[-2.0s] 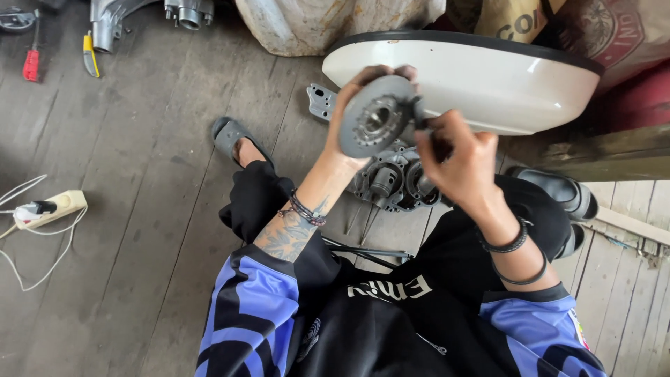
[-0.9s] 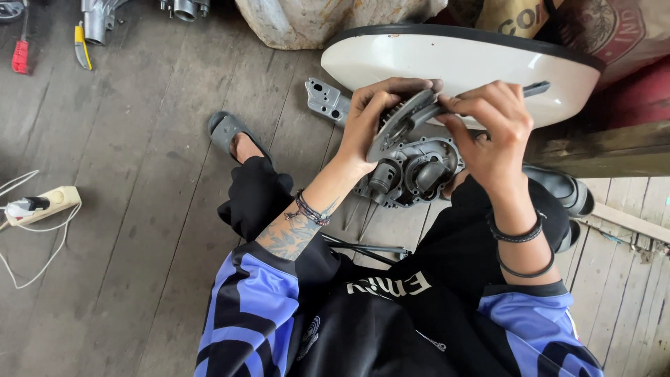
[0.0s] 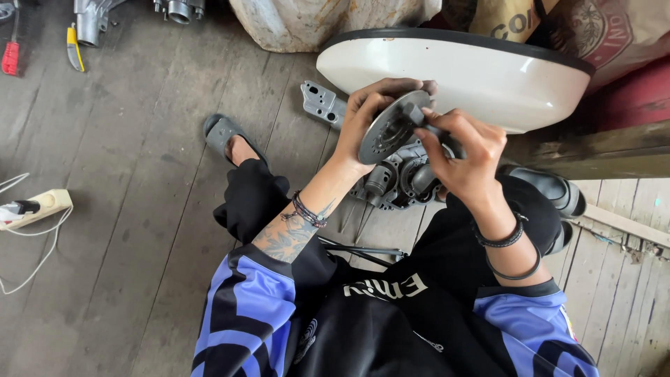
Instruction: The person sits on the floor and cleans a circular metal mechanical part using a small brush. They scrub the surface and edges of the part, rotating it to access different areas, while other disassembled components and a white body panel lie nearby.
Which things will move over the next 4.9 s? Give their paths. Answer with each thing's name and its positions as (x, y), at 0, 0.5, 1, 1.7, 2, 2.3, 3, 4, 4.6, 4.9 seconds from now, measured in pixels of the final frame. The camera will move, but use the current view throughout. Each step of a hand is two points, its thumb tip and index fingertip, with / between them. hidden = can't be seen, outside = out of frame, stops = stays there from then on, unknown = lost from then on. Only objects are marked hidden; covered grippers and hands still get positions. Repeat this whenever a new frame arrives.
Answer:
small dark cleaning brush: (442, 136) (451, 119) (452, 120) (445, 131) (445, 131) (446, 130) (437, 135) (446, 128) (438, 136) (441, 137)
left hand: (399, 97)/(426, 78) (389, 96)/(412, 84) (386, 91)/(412, 82) (389, 96)/(414, 72) (387, 96)/(411, 74) (386, 98)/(408, 74) (386, 101)/(408, 77) (393, 98)/(420, 78) (396, 102)/(420, 81) (400, 103)/(427, 86)
right hand: (414, 126)/(424, 126) (435, 112)/(445, 114) (434, 112)/(446, 117) (426, 124)/(433, 125) (426, 125)/(432, 123) (426, 125)/(435, 123) (421, 128)/(426, 127) (425, 123)/(435, 122) (421, 130)/(430, 133) (422, 131)/(433, 133)

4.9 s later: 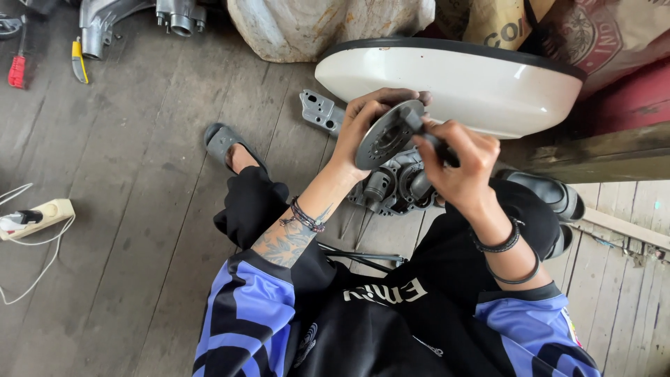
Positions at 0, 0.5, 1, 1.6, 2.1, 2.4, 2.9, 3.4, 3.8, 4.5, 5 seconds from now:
round metal clutch gear plate: (389, 134) (393, 136) (394, 132) (391, 130) (386, 127) (387, 127) (382, 121) (386, 127) (388, 126) (382, 128) (367, 121)
small dark cleaning brush: (435, 141) (434, 143) (401, 174) (401, 179) (389, 180) (389, 177) (385, 186) (394, 175) (393, 175) (390, 181) (378, 171)
left hand: (395, 109)/(420, 92) (401, 110)/(424, 91) (395, 107)/(423, 89) (390, 100)/(414, 83) (379, 95)/(401, 88) (381, 98)/(403, 87) (373, 93)/(400, 83) (379, 99)/(408, 90) (380, 101)/(409, 92) (379, 98)/(407, 83) (365, 95)/(385, 79)
right hand: (417, 136)/(427, 138) (412, 135)/(424, 135) (382, 164)/(387, 165) (387, 156)/(395, 157) (374, 168)/(387, 168) (382, 159)/(391, 160) (376, 169)/(386, 172) (384, 160)/(399, 163) (385, 160)/(394, 161) (378, 163)/(386, 159) (365, 166)/(371, 163)

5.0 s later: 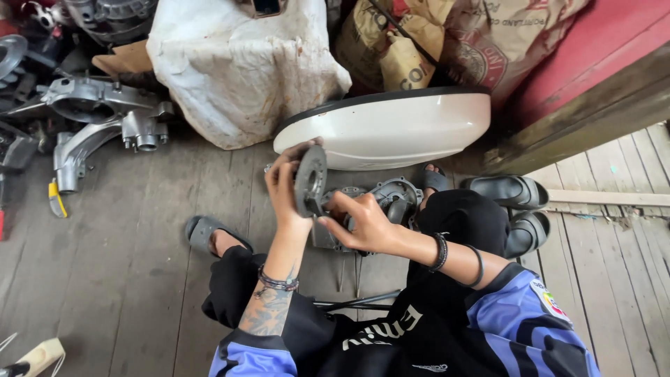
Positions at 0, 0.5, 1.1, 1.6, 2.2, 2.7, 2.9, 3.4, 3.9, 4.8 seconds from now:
round metal clutch gear plate: (310, 181) (307, 178) (305, 179) (301, 176) (297, 176) (302, 174) (302, 172) (309, 171) (307, 171) (313, 170)
small dark cleaning brush: (335, 219) (335, 209) (334, 212) (341, 198) (347, 194) (348, 189) (350, 180) (352, 186) (348, 195) (361, 169)
left hand: (302, 162)/(314, 145) (296, 162)/(306, 144) (293, 162)/(304, 145) (288, 155)/(300, 135) (283, 147)/(291, 130) (285, 145)/(296, 136) (287, 145)/(297, 134) (295, 143)/(304, 127) (294, 141)/(303, 128) (297, 142)/(308, 126)
right hand: (323, 217)/(327, 214) (328, 209)/(330, 204) (325, 211)/(327, 207) (331, 199)/(333, 194) (337, 195)/(341, 190) (338, 191)/(346, 186) (341, 181)/(351, 176) (343, 187)/(345, 183) (339, 199)/(343, 192) (354, 168)/(359, 165)

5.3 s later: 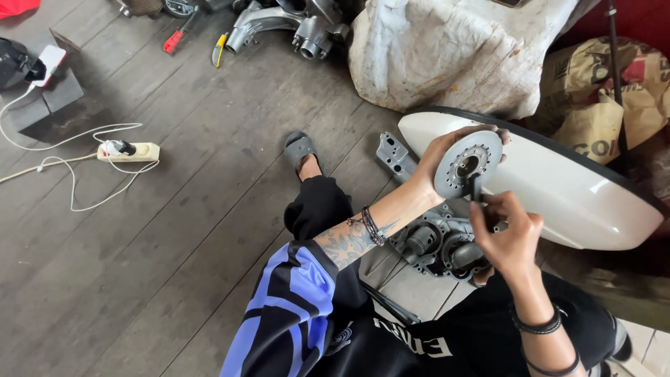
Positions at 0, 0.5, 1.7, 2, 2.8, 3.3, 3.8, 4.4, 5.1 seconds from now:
round metal clutch gear plate: (468, 164) (466, 164) (463, 161) (461, 160) (465, 162) (479, 183) (471, 177) (465, 161) (466, 165)
small dark cleaning brush: (482, 206) (491, 203) (494, 203) (497, 203) (492, 206) (479, 223) (464, 227) (471, 213) (498, 203)
left hand: (480, 136)/(495, 131) (481, 131)/(498, 125) (465, 128)/(489, 127) (464, 127)/(485, 125) (458, 130)/(487, 128) (485, 161)/(512, 150) (476, 148)/(501, 142) (473, 133)/(486, 128) (474, 134)/(489, 134)
right hand: (472, 204)/(483, 202) (477, 201)/(487, 198) (484, 198)/(493, 197) (488, 196)/(499, 198) (479, 200)/(493, 202) (463, 213)/(473, 213) (449, 219)/(459, 219) (462, 207)/(471, 210) (489, 196)/(498, 200)

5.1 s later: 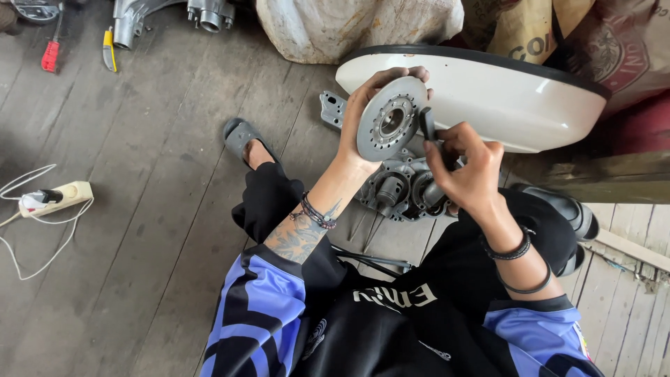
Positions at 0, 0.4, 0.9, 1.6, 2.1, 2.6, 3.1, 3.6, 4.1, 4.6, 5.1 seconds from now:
round metal clutch gear plate: (392, 119) (397, 122) (389, 123) (405, 130) (396, 119) (396, 117) (416, 136) (404, 126) (408, 135) (411, 134) (353, 92)
small dark cleaning brush: (439, 147) (425, 162) (414, 165) (465, 146) (457, 145) (456, 141) (454, 157) (444, 160) (433, 176) (431, 172) (451, 136)
left hand: (390, 82)/(405, 78) (392, 86)/(413, 80) (388, 83)/(403, 81) (409, 103)/(436, 100) (396, 93)/(426, 88) (395, 93)/(426, 86) (418, 107)/(449, 106) (405, 98)/(438, 93) (414, 106)/(443, 107) (418, 107)/(445, 106) (337, 55)/(359, 31)
right hand: (427, 142)/(438, 143) (413, 157)/(420, 152) (402, 164)/(409, 159) (431, 139)/(431, 134) (438, 140)/(434, 139) (440, 140)/(445, 132) (429, 146)/(432, 143) (423, 152)/(418, 153) (420, 145)/(415, 167) (425, 148)/(420, 164) (450, 138)/(447, 128)

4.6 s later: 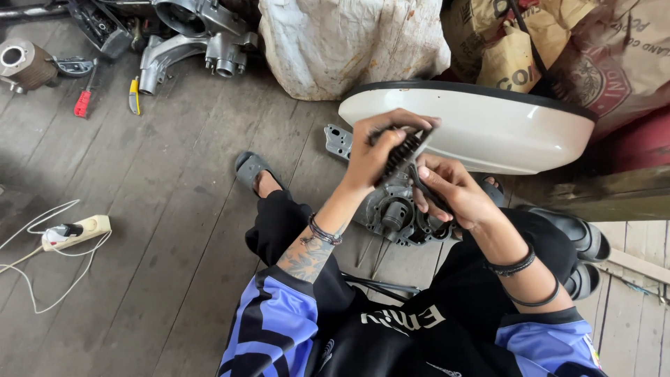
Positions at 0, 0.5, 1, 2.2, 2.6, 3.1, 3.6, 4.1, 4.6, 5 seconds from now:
round metal clutch gear plate: (404, 154) (352, 121) (395, 140) (384, 142) (390, 145) (353, 121) (300, 120) (273, 129) (285, 130) (280, 130)
small dark cleaning brush: (427, 190) (443, 156) (445, 165) (433, 148) (423, 160) (508, 123) (509, 167) (480, 184) (472, 189) (466, 196)
left hand: (408, 130)/(432, 128) (337, 91)/(355, 70) (385, 117)/(411, 104) (369, 115)/(397, 86) (392, 122)/(410, 91) (339, 93)/(352, 80) (369, 136)/(384, 126) (304, 119)/(317, 108) (284, 110)/(295, 101) (277, 120)/(288, 111)
right hand: (420, 168)/(416, 183) (442, 158)/(439, 149) (423, 155)/(421, 156) (430, 150)/(434, 151) (415, 162)/(422, 164) (488, 147)/(499, 139) (503, 166)/(496, 168) (476, 181)/(480, 185) (468, 190)/(475, 192) (460, 190)/(467, 193)

